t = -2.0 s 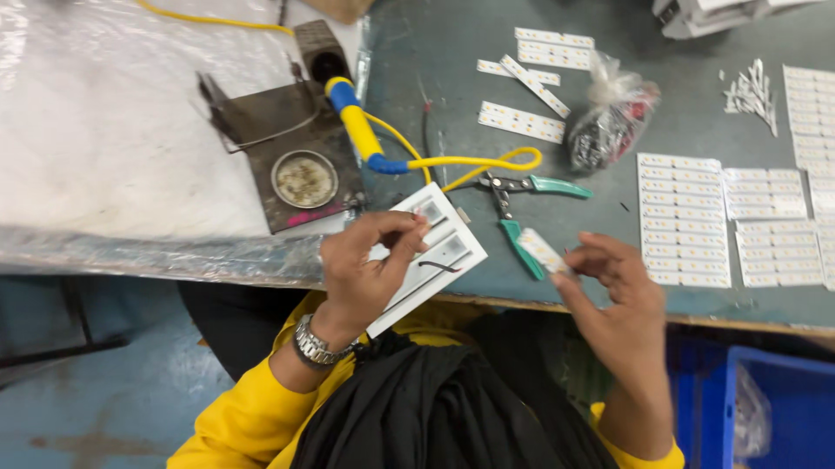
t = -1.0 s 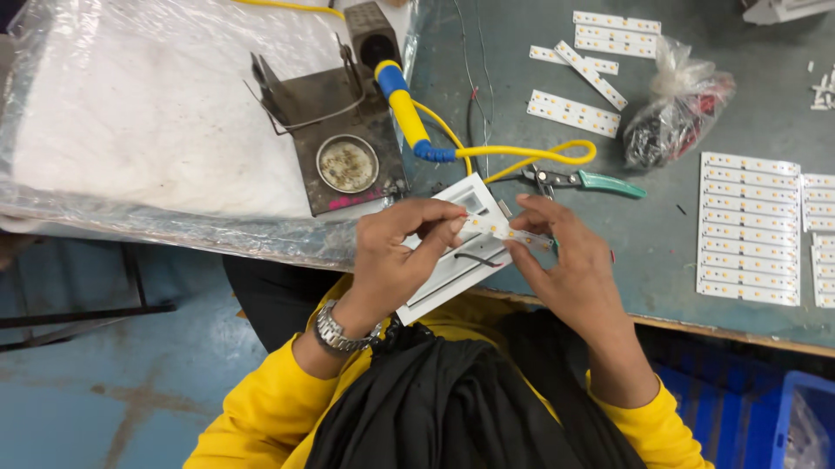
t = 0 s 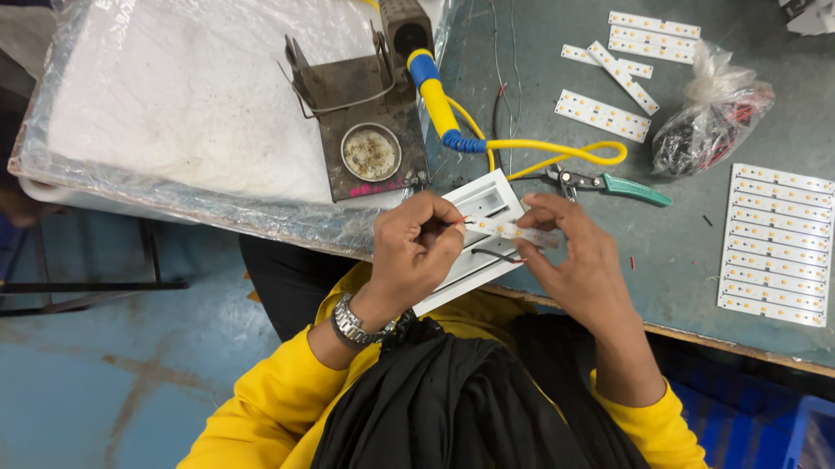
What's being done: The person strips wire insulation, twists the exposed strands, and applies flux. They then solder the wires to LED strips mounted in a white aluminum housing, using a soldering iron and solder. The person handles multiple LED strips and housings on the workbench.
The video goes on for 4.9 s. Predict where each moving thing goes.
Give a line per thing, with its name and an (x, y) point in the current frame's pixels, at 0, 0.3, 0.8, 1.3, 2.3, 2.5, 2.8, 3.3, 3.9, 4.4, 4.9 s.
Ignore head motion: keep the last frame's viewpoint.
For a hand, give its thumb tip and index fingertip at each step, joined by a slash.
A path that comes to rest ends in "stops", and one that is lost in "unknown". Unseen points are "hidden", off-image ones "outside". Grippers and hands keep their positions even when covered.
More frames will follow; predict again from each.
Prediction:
single white LED strip: (511, 232) (533, 230) (504, 237) (510, 238) (520, 236) (518, 235) (518, 237) (517, 241) (518, 242) (524, 241) (525, 240)
yellow and blue soldering iron: (428, 79) (428, 79) (428, 79) (428, 79) (432, 80) (441, 69) (752, 64) outside (786, 305) (732, 301) (734, 290)
black cable with red lead: (463, 223) (450, 221) (459, 217) (473, 211) (494, 203) (492, 202) (492, 204) (494, 205) (498, 206) stops
left hand: (455, 225)/(454, 224) (442, 225)/(445, 221) (456, 237)/(452, 231) (473, 254)/(473, 245) (480, 254)/(471, 248) (477, 255)/(469, 247) (473, 255)/(468, 249) (465, 248)/(473, 240) (469, 248)/(473, 240) (476, 248)/(471, 242) (479, 248)/(472, 243)
right hand: (520, 242)/(532, 198) (544, 239)/(564, 199) (500, 249)/(506, 203) (516, 250)/(527, 210) (444, 130)/(453, 51) (450, 82)/(463, 60) (773, 104)/(749, 77) outside (789, 306)/(785, 298) (734, 301)/(759, 285) (733, 289)/(740, 279)

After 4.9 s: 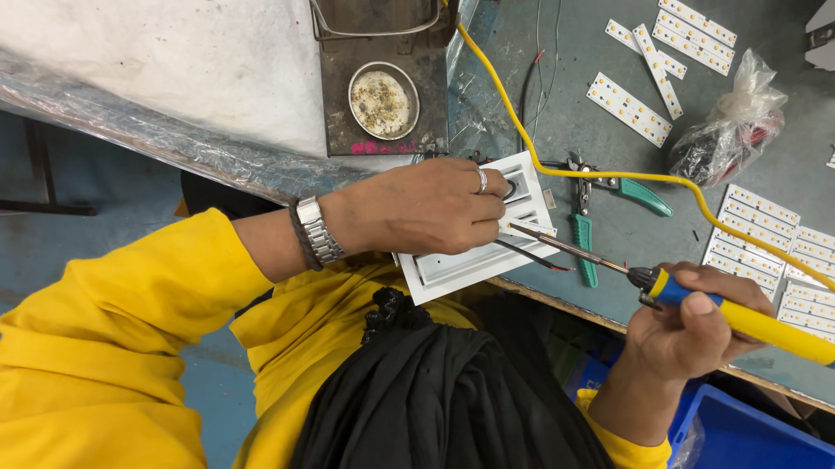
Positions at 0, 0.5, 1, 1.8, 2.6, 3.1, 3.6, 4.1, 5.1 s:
yellow and blue soldering iron: (714, 307) (697, 298) (689, 300) (683, 306) (692, 308) (677, 303) (693, 311) (677, 307) (691, 313)
right hand: (701, 302)/(707, 292) (684, 292)/(696, 283) (674, 296)/(681, 284) (662, 300)/(669, 289) (667, 303)/(676, 291) (652, 296)/(660, 289) (664, 300)/(678, 290) (650, 299)/(662, 291) (663, 303)/(679, 295)

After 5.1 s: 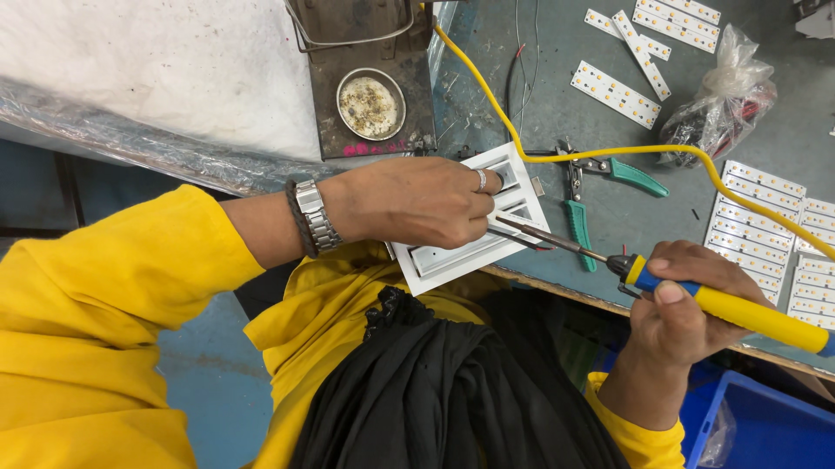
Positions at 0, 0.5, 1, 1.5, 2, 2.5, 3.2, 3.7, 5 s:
single white LED strip: (518, 225) (518, 224) (519, 224) (538, 211) (552, 134) (530, 110) (572, 158) (547, 191) (492, 224)
yellow and blue soldering iron: (694, 292) (675, 283) (692, 289) (829, 275) (680, 228) (611, 173) (670, 153) (653, 149) (592, 216)
black cable with red lead: (500, 181) (501, 180) (500, 181) (506, 162) (512, 144) (518, 126) (507, 159) (498, 190) (467, 213)
left hand: (461, 220)/(453, 214) (461, 223)/(452, 215) (461, 221)/(454, 214) (485, 213)/(476, 203) (527, 158)/(518, 161) (520, 135)/(517, 136) (524, 167)/(527, 154) (496, 204)/(509, 192) (483, 226)/(476, 218)
right hand: (667, 284)/(683, 275) (650, 279)/(672, 268) (673, 281)/(692, 271) (827, 293)/(793, 266) (585, 235)/(682, 218) (526, 174)/(606, 162) (594, 153)/(671, 141) (572, 176)/(647, 127) (517, 225)/(588, 198)

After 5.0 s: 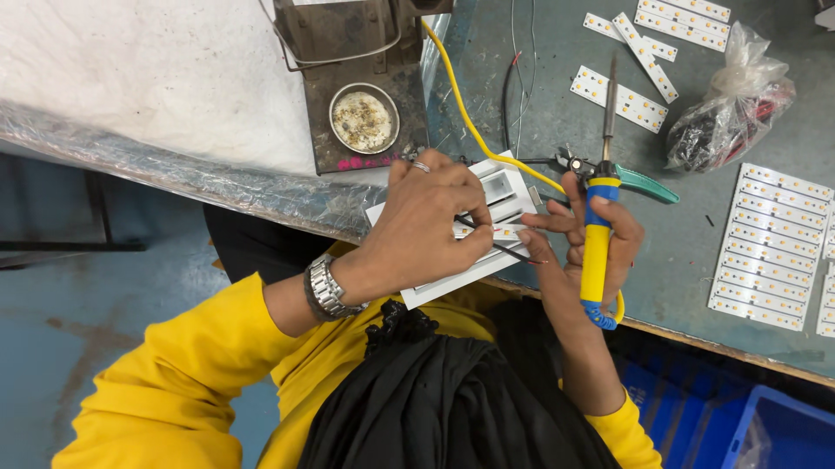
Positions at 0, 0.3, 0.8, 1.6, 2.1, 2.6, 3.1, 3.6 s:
single white LED strip: (496, 233) (494, 232) (489, 232) (486, 233) (485, 233) (486, 230) (477, 224) (479, 220)
yellow and blue soldering iron: (599, 224) (590, 218) (567, 225) (545, 228) (545, 225) (548, 223) (657, 278) (656, 310)
black cable with red lead: (468, 223) (468, 225) (438, 221) (420, 215) (420, 213) (427, 207) (435, 201) (442, 200)
left hand: (485, 235)/(478, 228) (484, 235)/(476, 232) (459, 235)/(450, 232) (437, 236)/(435, 228) (438, 237)/(433, 224) (440, 232)/(433, 224) (447, 228)/(440, 218) (452, 224)/(443, 214)
right hand: (523, 234)/(593, 205) (516, 230)/(582, 202) (501, 229)/(560, 207) (483, 231)/(543, 207) (482, 229)/(541, 205) (483, 226)/(542, 203) (638, 283)/(666, 251) (646, 296)/(641, 281)

